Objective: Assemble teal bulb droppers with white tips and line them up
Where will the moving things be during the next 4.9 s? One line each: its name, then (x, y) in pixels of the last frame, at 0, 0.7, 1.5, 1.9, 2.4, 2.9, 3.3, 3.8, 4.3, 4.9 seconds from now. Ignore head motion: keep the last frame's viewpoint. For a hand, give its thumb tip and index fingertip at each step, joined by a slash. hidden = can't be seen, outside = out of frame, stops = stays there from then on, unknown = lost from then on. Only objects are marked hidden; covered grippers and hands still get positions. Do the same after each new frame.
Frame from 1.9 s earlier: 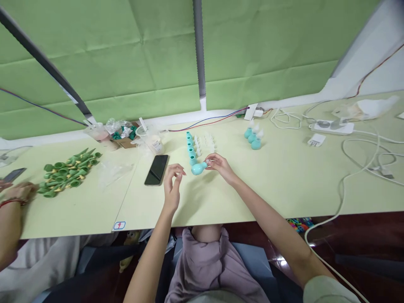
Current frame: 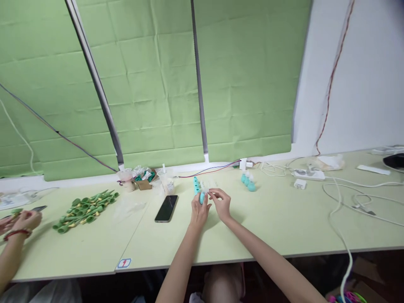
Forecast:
left hand: (208, 203)/(207, 193) (204, 200)/(205, 192) (206, 200)/(210, 193) (206, 200)/(210, 191) (208, 200)/(208, 189) (210, 202)/(209, 189) (211, 202)/(209, 188) (210, 201)/(208, 188) (201, 192)/(208, 191) (210, 196)/(208, 186)

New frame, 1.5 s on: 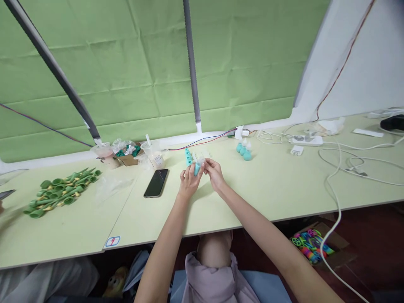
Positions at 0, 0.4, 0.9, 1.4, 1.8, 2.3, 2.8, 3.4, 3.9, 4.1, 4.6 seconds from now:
left hand: (198, 174)/(203, 166) (198, 174)/(202, 164) (200, 174)/(200, 162) (203, 175)/(201, 162) (203, 175)/(201, 161) (203, 175)/(200, 160) (192, 166)/(201, 164) (202, 169)/(200, 159) (202, 173)/(201, 159) stops

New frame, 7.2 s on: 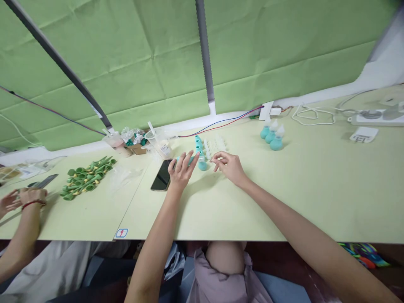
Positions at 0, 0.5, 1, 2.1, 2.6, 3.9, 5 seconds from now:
teal rubber bulb: (186, 160) (192, 165) (189, 168) (201, 172) (203, 171) (206, 172) (204, 167)
white dropper tip: hidden (207, 163) (207, 164) (214, 167) (216, 169) (214, 173) (212, 164)
left hand: (194, 164)/(198, 156) (198, 167)/(205, 162) (200, 171)/(206, 166) (208, 179)/(219, 181) (208, 179)/(220, 178) (210, 179)/(211, 165) (208, 170)/(206, 159)
right hand: (213, 159)/(214, 162) (208, 165)/(204, 159) (208, 166)/(204, 159) (222, 169)/(211, 165) (224, 171)/(215, 171) (213, 165)/(205, 149) (208, 167)/(212, 162)

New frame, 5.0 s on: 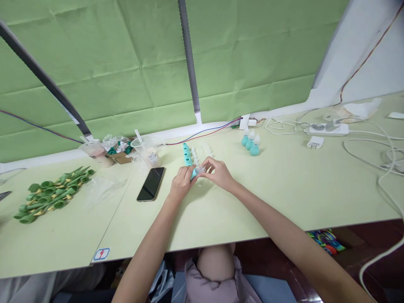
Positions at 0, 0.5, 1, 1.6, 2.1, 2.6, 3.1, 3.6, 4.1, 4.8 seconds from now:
teal rubber bulb: (194, 173) (194, 169) (170, 167) stops
left hand: (197, 176)/(196, 166) (194, 170)/(192, 169) (174, 166)/(171, 163) (172, 169)/(170, 163) (168, 167)/(164, 161) (166, 166)/(162, 161) (171, 166)/(162, 161) (173, 167)/(160, 159) (173, 169)/(161, 161) (174, 170)/(166, 167)
right hand: (198, 174)/(202, 169) (203, 168)/(206, 166) (209, 166)/(205, 162) (208, 171)/(203, 167) (207, 171)/(205, 165) (204, 175)/(203, 170) (212, 165)/(212, 162) (201, 187)/(198, 179) (204, 168)/(202, 168) (201, 157)/(199, 158)

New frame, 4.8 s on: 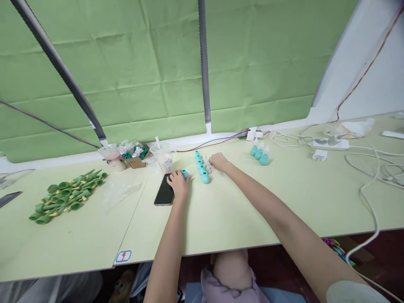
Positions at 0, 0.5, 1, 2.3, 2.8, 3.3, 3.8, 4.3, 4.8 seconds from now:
teal rubber bulb: (185, 174) (186, 174) (186, 172) (212, 181) (209, 189) stops
teal rubber bulb: (264, 160) (264, 160) (264, 160) (264, 160) (264, 160) (264, 160) (204, 167) (198, 173) (188, 173)
white dropper tip: (266, 151) (266, 151) (266, 151) (266, 151) (266, 151) (245, 155) (215, 162) (224, 162) (227, 164)
left hand: (189, 176)/(182, 172) (188, 175)/(182, 172) (190, 172)/(186, 168) (190, 171)/(181, 162) (189, 170)/(184, 164) (190, 170)/(186, 165) (206, 174)/(198, 162) (201, 172)/(197, 167) (191, 173)/(186, 169)
right hand: (215, 164)/(212, 165) (216, 164)/(215, 165) (212, 166)/(212, 166) (210, 176)/(211, 174) (217, 160)/(215, 159) (263, 146)/(267, 142) (221, 160)/(221, 160) (225, 163)/(226, 166) (227, 165)/(223, 159)

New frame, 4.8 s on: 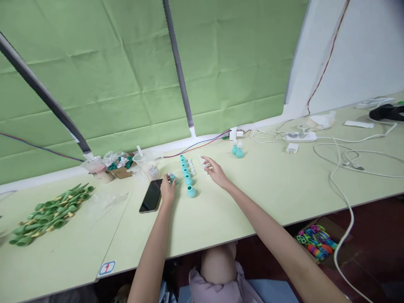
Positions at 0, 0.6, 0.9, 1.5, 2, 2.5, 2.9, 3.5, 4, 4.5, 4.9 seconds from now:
white dropper tip: (206, 167) (197, 177) (193, 175) (190, 178) (190, 178) hidden hidden hidden hidden hidden hidden
left hand: (175, 179)/(171, 175) (175, 177)/(167, 172) (191, 183)/(189, 173) (188, 181)/(188, 176) (190, 181)/(188, 178) (189, 181)/(188, 175) (174, 178)/(176, 170) (179, 177)/(179, 176) (180, 177)/(181, 177) (185, 179)/(184, 174) (177, 177)/(161, 170)
right hand: (205, 168)/(201, 162) (197, 178)/(198, 175) (195, 178)/(196, 175) (192, 180)/(189, 175) (193, 179)/(191, 177) (196, 172)/(197, 170) (200, 166)/(197, 166) (199, 167)/(196, 167) (197, 164)/(195, 164) (189, 181)/(186, 177) (206, 176)/(207, 176)

